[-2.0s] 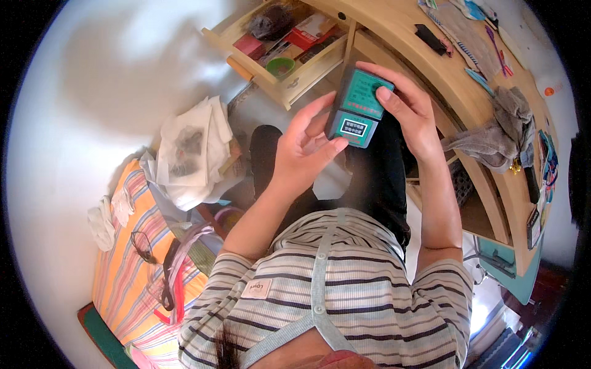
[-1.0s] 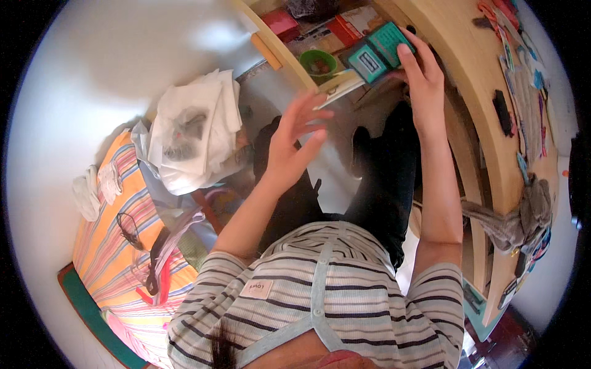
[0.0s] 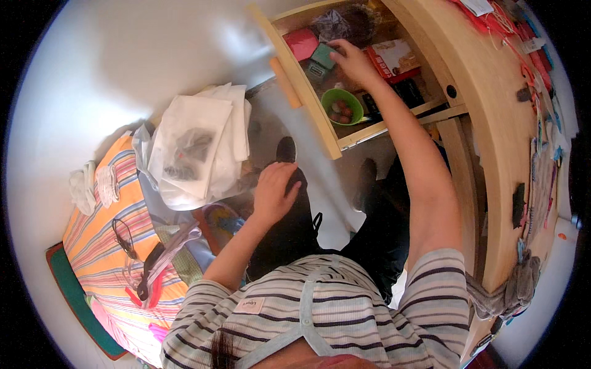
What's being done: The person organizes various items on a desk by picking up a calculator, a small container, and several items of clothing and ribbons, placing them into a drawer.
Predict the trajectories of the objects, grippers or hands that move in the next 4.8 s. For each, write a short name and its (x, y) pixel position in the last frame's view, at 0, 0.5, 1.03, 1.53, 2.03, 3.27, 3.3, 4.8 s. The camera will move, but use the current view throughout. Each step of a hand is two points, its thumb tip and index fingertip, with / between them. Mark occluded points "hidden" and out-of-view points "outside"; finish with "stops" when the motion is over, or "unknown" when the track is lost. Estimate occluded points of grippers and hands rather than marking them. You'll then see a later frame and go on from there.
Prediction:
green and black box: (320, 62) (302, 39) (296, 39) stops
light blue clip: (520, 248) (520, 248) (520, 248) (520, 248) (520, 248) (537, 243) (538, 245) (365, 203)
flat black comb: (518, 205) (518, 205) (518, 205) (518, 205) (518, 205) (518, 205) (518, 205) (341, 245)
left hand: (296, 181)/(296, 162) (297, 184)/(297, 164) (299, 181)/(300, 162) (325, 193)/(333, 182) (342, 187)/(350, 179) (348, 193)/(359, 185) (352, 197)/(362, 188) (353, 202)/(376, 200)
right hand: (328, 53)/(331, 40) (318, 42)/(313, 22) (314, 56)/(300, 38) (462, 269)/(472, 257) (538, 167)/(541, 152) (527, 239)/(535, 224) (532, 238)/(540, 225) (361, 243)/(357, 235)

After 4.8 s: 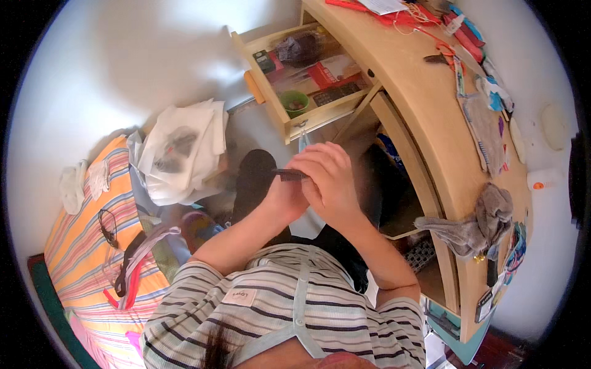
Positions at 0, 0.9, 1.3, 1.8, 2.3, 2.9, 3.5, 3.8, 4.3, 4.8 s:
flat black comb: (289, 173) (341, 197) (349, 206) (479, 280) (482, 271) stops
grey cloth: (480, 223) (480, 223) (480, 223) (480, 223) (480, 220) (476, 181) stops
black adapter with cables: (493, 268) (493, 268) (493, 268) (493, 268) (493, 260) (512, 254) (486, 260) (396, 195) (317, 58) hidden
gold fidget spinner: (483, 252) (483, 252) (483, 252) (483, 252) (483, 252) (483, 252) (483, 252) (481, 237) (484, 228) (482, 249)
left hand: (299, 153)/(317, 149) (300, 69)/(302, 65) (307, 79)/(309, 71) (392, 166)/(418, 146) (462, 211)/(479, 209) (470, 157)/(485, 154) (489, 264)/(505, 237) (420, 158)/(421, 159) (319, 81)/(308, 71) (344, 91)/(348, 84)
right hand: (307, 176)/(299, 161) (347, 204)/(348, 192) (358, 217)/(363, 205) (473, 291)/(483, 287) (494, 273)/(505, 267) (509, 263)/(520, 256) (477, 266)/(497, 262) (472, 250)/(484, 243) (483, 240)/(489, 232) (485, 257)/(490, 251)

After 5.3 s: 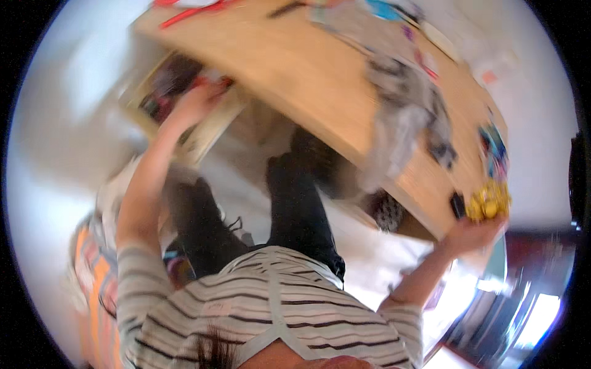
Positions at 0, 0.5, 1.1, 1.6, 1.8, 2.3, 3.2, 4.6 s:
gold fidget spinner: (489, 202) (398, 187) (166, 96) hidden hidden hidden hidden hidden
black box with white label: (483, 235) (483, 235) (483, 235) (476, 223) (487, 226) (477, 223) stops
small pale teal case: (497, 230) (497, 230) (497, 230) (497, 230) (497, 230) (497, 230) (494, 225) (193, 129)
bundle of colorful lanyards and white cord: (493, 149) (493, 149) (493, 149) (493, 149) (493, 149) (493, 149) (493, 149) (486, 137)
left hand: (220, 96)/(222, 89) (322, 217)/(332, 162) (158, 90)/(158, 88) (205, 86)/(206, 85) unknown
right hand: (482, 205)/(500, 203) (422, 193)/(428, 180) (475, 220)/(501, 209) (467, 233)/(489, 222) (481, 233)/(491, 225) (472, 232)/(484, 222) (498, 232)/(501, 227) (493, 148)/(501, 129)

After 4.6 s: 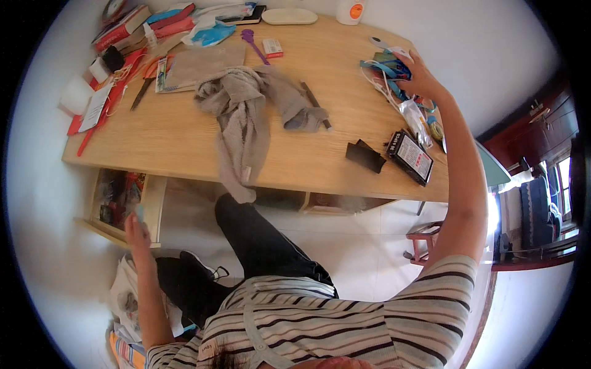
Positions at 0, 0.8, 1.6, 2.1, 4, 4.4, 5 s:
bundle of colorful lanyards and white cord: (390, 70) (422, 40) (380, 69) (368, 70) hidden (55, 161) (91, 197)
left hand: (139, 216)/(140, 207) (137, 183)/(136, 178) unknown
right hand: (401, 74)/(398, 51) (436, 25)/(435, 20) (397, 58)/(392, 46) (377, 69)/(375, 56) unknown

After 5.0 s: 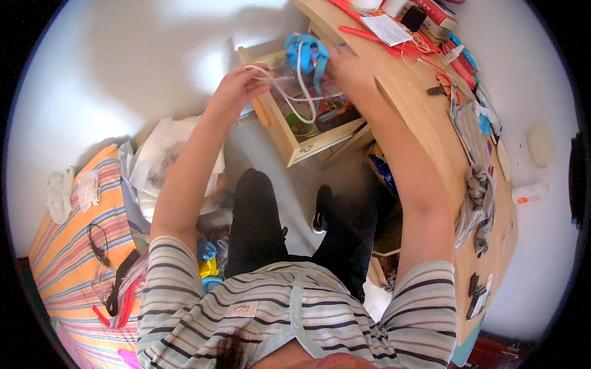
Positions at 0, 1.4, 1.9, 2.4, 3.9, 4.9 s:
bundle of colorful lanyards and white cord: (305, 63) (317, 94) (315, 95) (324, 97) (322, 103) (322, 103)
small white packet: hidden (515, 229) (504, 241) (520, 220) hidden hidden
purple plastic wand: (488, 161) (488, 161) (488, 161) (488, 161) (488, 161) (516, 149)
left hand: (256, 68)/(264, 64) (324, 89)/(338, 75) (320, 103)/(333, 85) (336, 110)/(344, 100) (267, 206)/(272, 185) (266, 203)/(269, 183)
right hand: (334, 60)/(328, 45) (390, 242)/(395, 230) (498, 244)/(501, 240) (508, 230)/(505, 227) (505, 166)/(506, 163) (516, 148)/(512, 138)

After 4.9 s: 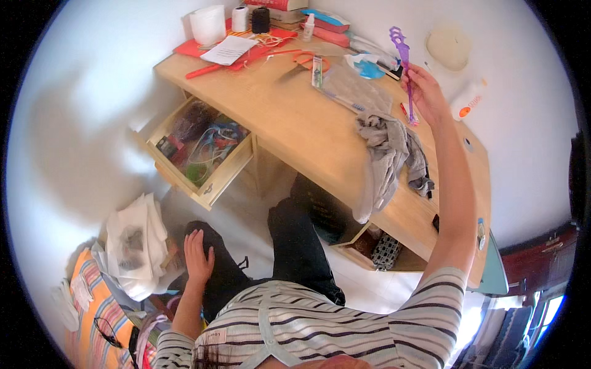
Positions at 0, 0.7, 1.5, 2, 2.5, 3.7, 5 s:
purple plastic wand: (405, 69) (184, 141) hidden hidden hidden hidden hidden
translucent bag with black cable: (131, 240) (131, 240) (131, 240) (123, 239) (114, 253) (167, 232) (181, 226)
left hand: (209, 246)/(201, 229) (208, 251)/(194, 235) (132, 245)/(110, 242) (121, 245)/(117, 242) (110, 255)/(107, 247) (142, 244)/(151, 228) (180, 246)/(167, 226)
right hand: (410, 69)/(401, 63) (191, 141)/(189, 137) (235, 135)/(229, 129) (232, 201)/(226, 191) (226, 350)/(213, 339) (185, 243)/(182, 219) (201, 244)/(194, 215)

